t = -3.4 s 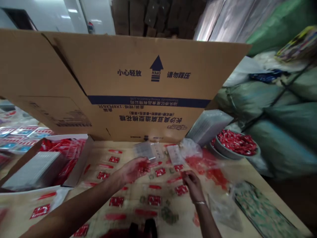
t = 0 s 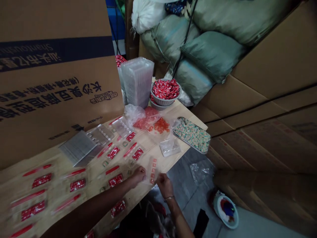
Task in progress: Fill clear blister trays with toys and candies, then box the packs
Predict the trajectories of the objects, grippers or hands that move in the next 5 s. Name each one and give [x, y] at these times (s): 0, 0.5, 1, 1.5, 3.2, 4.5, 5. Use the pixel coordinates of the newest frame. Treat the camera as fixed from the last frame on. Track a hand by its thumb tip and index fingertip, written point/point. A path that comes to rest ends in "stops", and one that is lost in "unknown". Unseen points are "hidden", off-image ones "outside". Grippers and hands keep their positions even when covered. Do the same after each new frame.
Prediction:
clear insert strip with orange candies: [154, 171] [109, 203] outside outside outside hidden hidden
left hand: [148, 174]/[144, 173] [104, 204]/[107, 201] outside outside outside unknown
right hand: [157, 180]/[158, 177] [129, 194]/[120, 191] outside outside outside [183, 136]/[183, 138] [184, 131]/[183, 132]

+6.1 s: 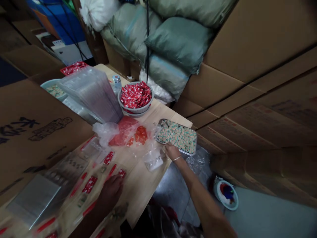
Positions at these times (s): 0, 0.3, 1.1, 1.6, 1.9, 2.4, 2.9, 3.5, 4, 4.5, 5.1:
handful of small green-wrapped candies: hidden hidden [146, 178] [144, 181] [144, 180] [139, 184] [138, 181] [137, 180] [134, 186] outside outside
left hand: [121, 184]/[124, 181] [127, 193]/[130, 191] [135, 175]/[138, 177] [138, 180]/[140, 181] [133, 175]/[137, 173] [133, 174]/[136, 173] [134, 171]/[137, 170] [135, 174]/[138, 172] [134, 186]/[135, 185] outside outside
right hand: [164, 150]/[163, 151] [142, 179]/[139, 180] [150, 179]/[148, 178] [146, 179]/[145, 178] [146, 180]/[144, 177] [141, 187]/[138, 185] [141, 187]/[138, 183] [139, 190]/[136, 186] [135, 187]/[137, 186] outside outside

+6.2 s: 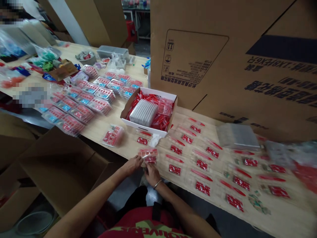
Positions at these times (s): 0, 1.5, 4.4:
left hand: [140, 165]/[142, 166] [145, 172]/[145, 164] [70, 143]/[64, 135]
right hand: [146, 171]/[143, 163] [157, 166]/[154, 157] unknown

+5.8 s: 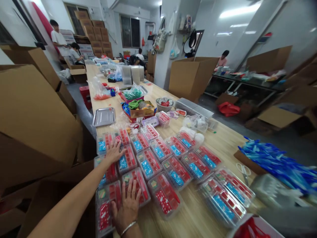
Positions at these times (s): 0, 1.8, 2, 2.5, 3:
left hand: [125, 149]/[120, 141] [177, 193]/[181, 178] stops
right hand: [114, 201]/[124, 182] [122, 237]/[133, 206] outside outside outside

